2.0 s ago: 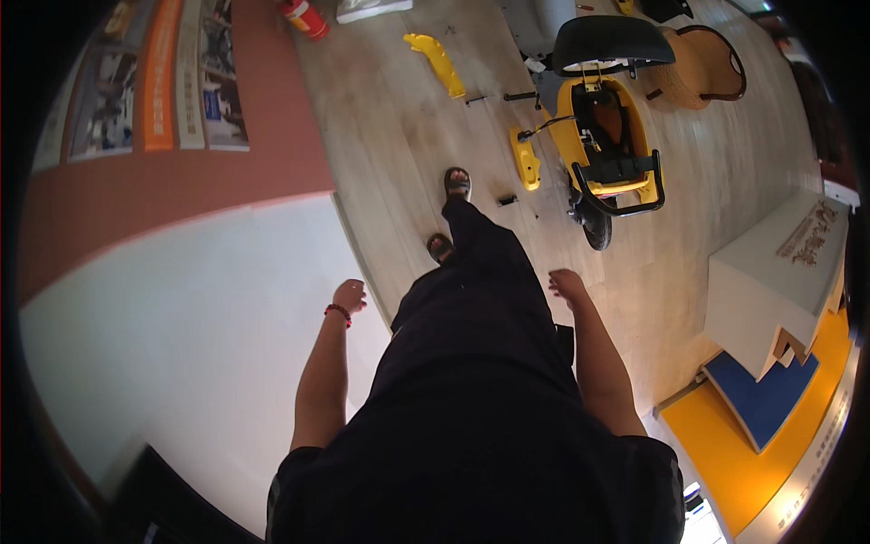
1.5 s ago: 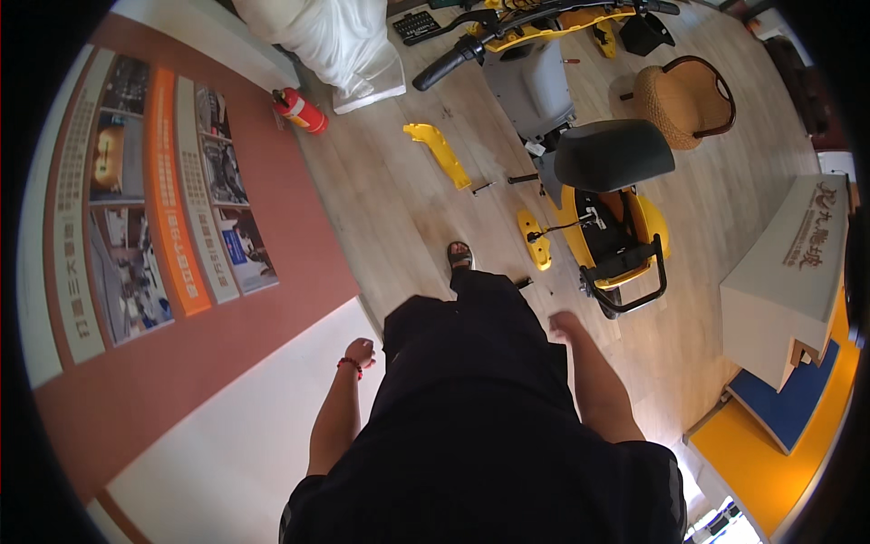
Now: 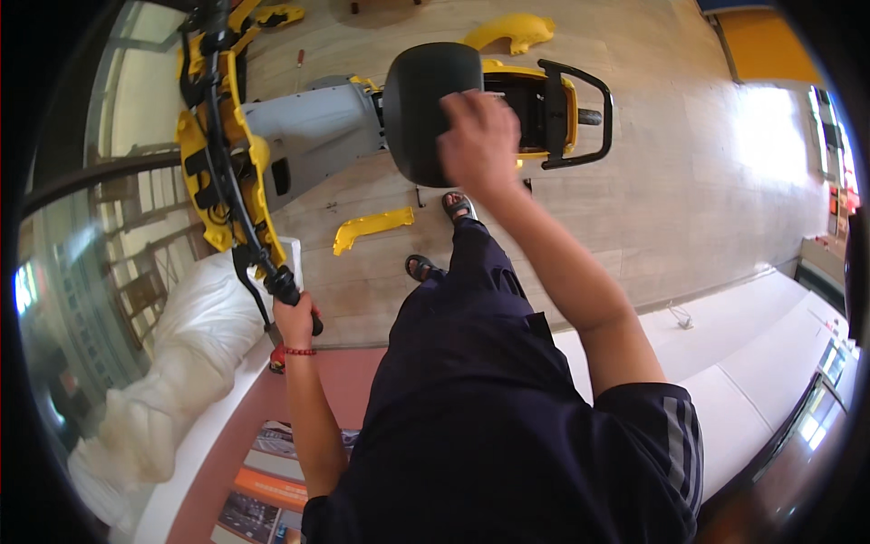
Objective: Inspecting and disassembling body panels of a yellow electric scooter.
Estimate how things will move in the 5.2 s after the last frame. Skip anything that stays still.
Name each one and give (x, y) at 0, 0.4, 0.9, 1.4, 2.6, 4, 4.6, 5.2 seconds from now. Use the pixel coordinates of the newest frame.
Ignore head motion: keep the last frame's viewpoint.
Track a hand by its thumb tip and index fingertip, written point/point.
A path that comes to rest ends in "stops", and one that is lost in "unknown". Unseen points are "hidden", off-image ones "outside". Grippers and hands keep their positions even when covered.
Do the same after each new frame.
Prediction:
yellow electric scooter: (367, 120) (377, 107) (394, 109) (404, 100) (393, 136) (369, 142) (373, 144) (366, 149)
black scooter seat: (432, 112) (454, 101) (510, 108) (511, 113) (508, 131) (502, 129) stops
left hand: (306, 292)/(299, 289) (301, 299)/(295, 294) (297, 299)/(288, 290) (295, 305)/(286, 297) (288, 305)/(284, 302) (295, 306)/(291, 303) (286, 307)/(282, 303) (294, 311)/(290, 308)
right hand: (456, 139)/(452, 109) (422, 167)/(424, 134) (541, 116)/(585, 111) (567, 123)/(592, 117) (608, 145)/(609, 142) (621, 144)/(623, 143) (616, 143)/(621, 142) (622, 141)/(628, 141)

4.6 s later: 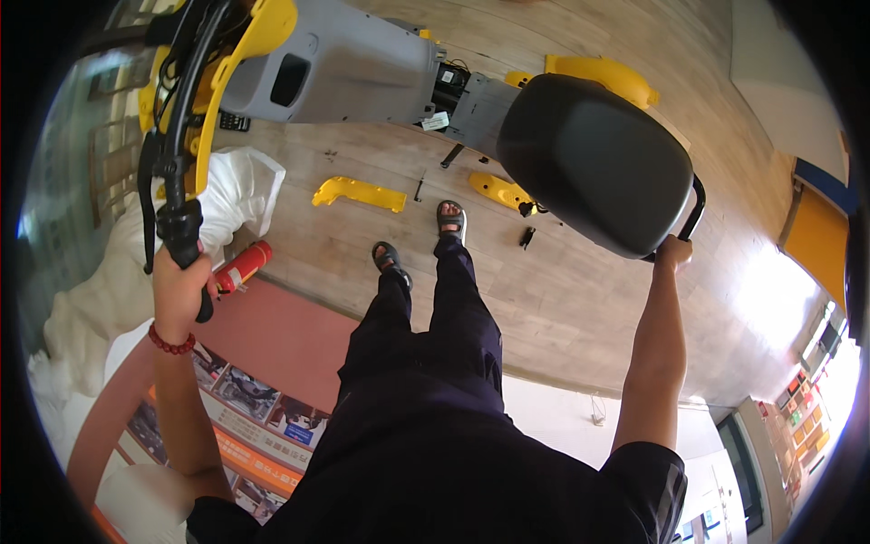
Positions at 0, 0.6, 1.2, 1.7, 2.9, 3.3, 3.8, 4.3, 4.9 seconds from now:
yellow electric scooter: (424, 84) (410, 91) (409, 92) (403, 102) (261, 199) (255, 223) (258, 236) (335, 172) (389, 139)
black scooter seat: (595, 165) (606, 168) (599, 172) (592, 186) (576, 196) stops
left hand: (204, 258)/(201, 249) (214, 266)/(210, 260) (225, 276)/(223, 272) (248, 299)/(246, 294) (288, 289)/(283, 276) (296, 307)/(294, 285) (232, 304)/(215, 284) (283, 295)/(230, 260) (270, 292)/(223, 266)
right hand: (674, 239)/(676, 240) (680, 241)/(684, 244) (671, 244)/(676, 246) (662, 255)/(664, 258) (511, 334)/(511, 332) (522, 328)/(522, 321) (511, 347)/(512, 339) stops

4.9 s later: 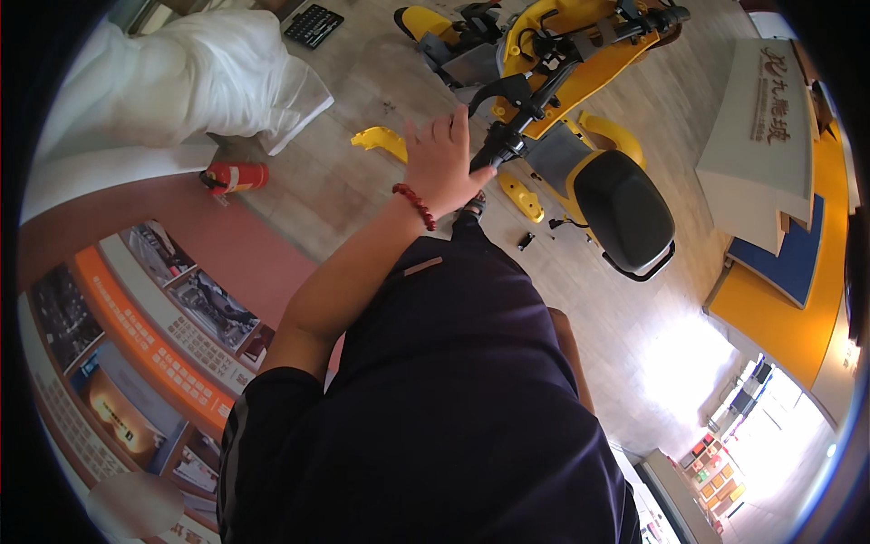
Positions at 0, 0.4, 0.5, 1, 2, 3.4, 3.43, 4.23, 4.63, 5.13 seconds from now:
smartphone: hidden hidden hidden hidden hidden hidden hidden (483, 281) (564, 281) (592, 306)
left hand: (480, 162)/(461, 110) (356, 195)/(353, 194) (350, 221)/(349, 220) (330, 282)/(329, 283) (307, 236)/(308, 238) (286, 157)/(285, 163) (285, 162)/(283, 167) (319, 146)/(315, 153) (308, 153)/(301, 160) (313, 148)/(305, 152)
right hand: (541, 312)/(539, 307) (540, 311)/(538, 307) (539, 312)/(537, 308) (522, 319)/(519, 312) (501, 296)/(499, 295) (427, 293)/(434, 277) (437, 302)/(446, 287) (494, 322)/(484, 244) (583, 323)/(571, 242) (626, 340)/(626, 267)

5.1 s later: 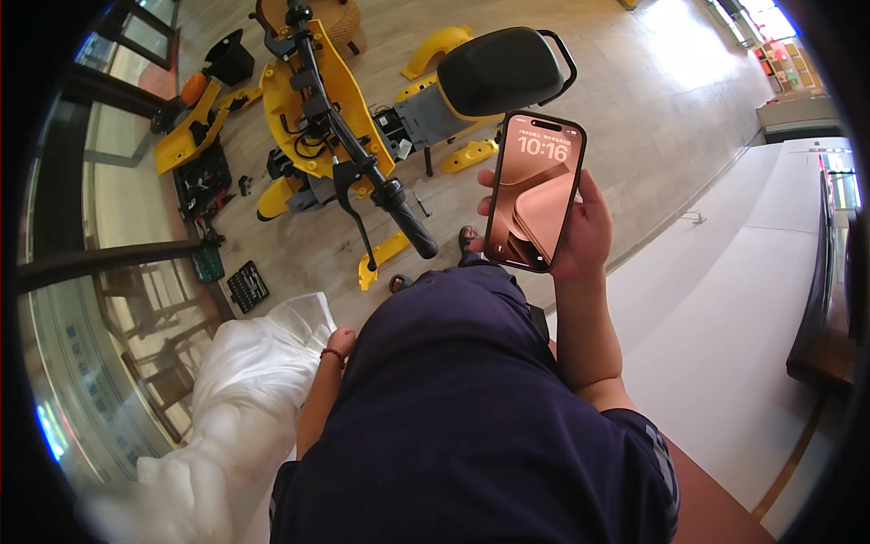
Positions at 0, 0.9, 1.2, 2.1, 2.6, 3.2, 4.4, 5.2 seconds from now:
smartphone: (536, 192) (551, 226) (543, 265) (543, 301) hidden hidden hidden hidden
left hand: (352, 332)/(352, 339) (361, 335)/(365, 343) (372, 338)/(376, 346) (369, 344)/(372, 349) (364, 348)/(369, 352) (365, 357)/(369, 361) (334, 142)/(329, 140) (332, 148)/(329, 141)
right hand: (584, 166)/(510, 146) (561, 214)/(542, 208) (541, 258)/(540, 252) (531, 310)/(524, 294) (506, 278)/(496, 261) (410, 219)/(413, 209) (397, 222)/(407, 192) (397, 222)/(406, 191)

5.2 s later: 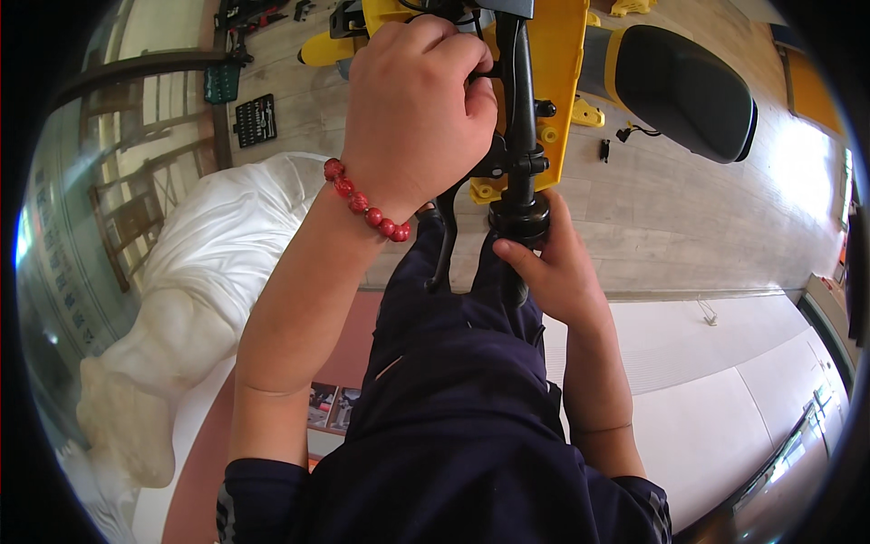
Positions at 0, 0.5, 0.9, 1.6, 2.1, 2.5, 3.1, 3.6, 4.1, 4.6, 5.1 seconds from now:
yellow electric scooter: (537, 75) (538, 69) (538, 64) (532, 40) (514, 36) (500, 32) (484, 20) (487, 17) (494, 20) (498, 17) (501, 18)
left hand: (476, 78)/(480, 64) (474, 75)/(476, 62) (469, 74)/(474, 66) (468, 82)/(476, 61) (360, 198)/(361, 195) (389, 247)/(392, 240) (356, 279)/(359, 281) (368, 262)/(372, 259) (359, 271)/(363, 269) stops
right hand: (498, 244)/(529, 192) (498, 244)/(526, 193) (498, 242)/(527, 193) (498, 244)/(526, 197) (507, 235)/(537, 189) (522, 218)/(556, 180) (535, 205)/(552, 198) (545, 205)/(562, 197) (548, 205)/(562, 198) (544, 202)/(561, 194) (536, 200)/(553, 197)

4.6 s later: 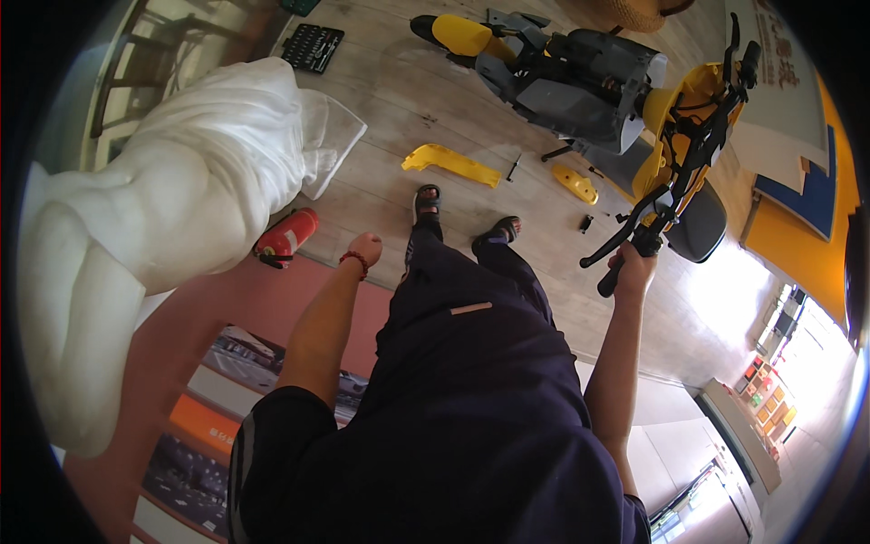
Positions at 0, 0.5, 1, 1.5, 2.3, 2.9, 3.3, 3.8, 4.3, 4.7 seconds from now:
yellow electric scooter: (625, 112) (632, 117) (628, 121) (630, 121) (625, 132) (627, 129) (633, 120) (636, 105) (596, 78) (596, 78)
right hand: (623, 241)/(632, 240) (623, 237)/(630, 240) (622, 235)/(630, 237) (622, 234)/(629, 236) (620, 237)/(629, 236) (617, 237)/(626, 237) (619, 258)/(608, 233) (612, 262)/(608, 249) (553, 228)/(568, 224) (583, 163)/(594, 162)

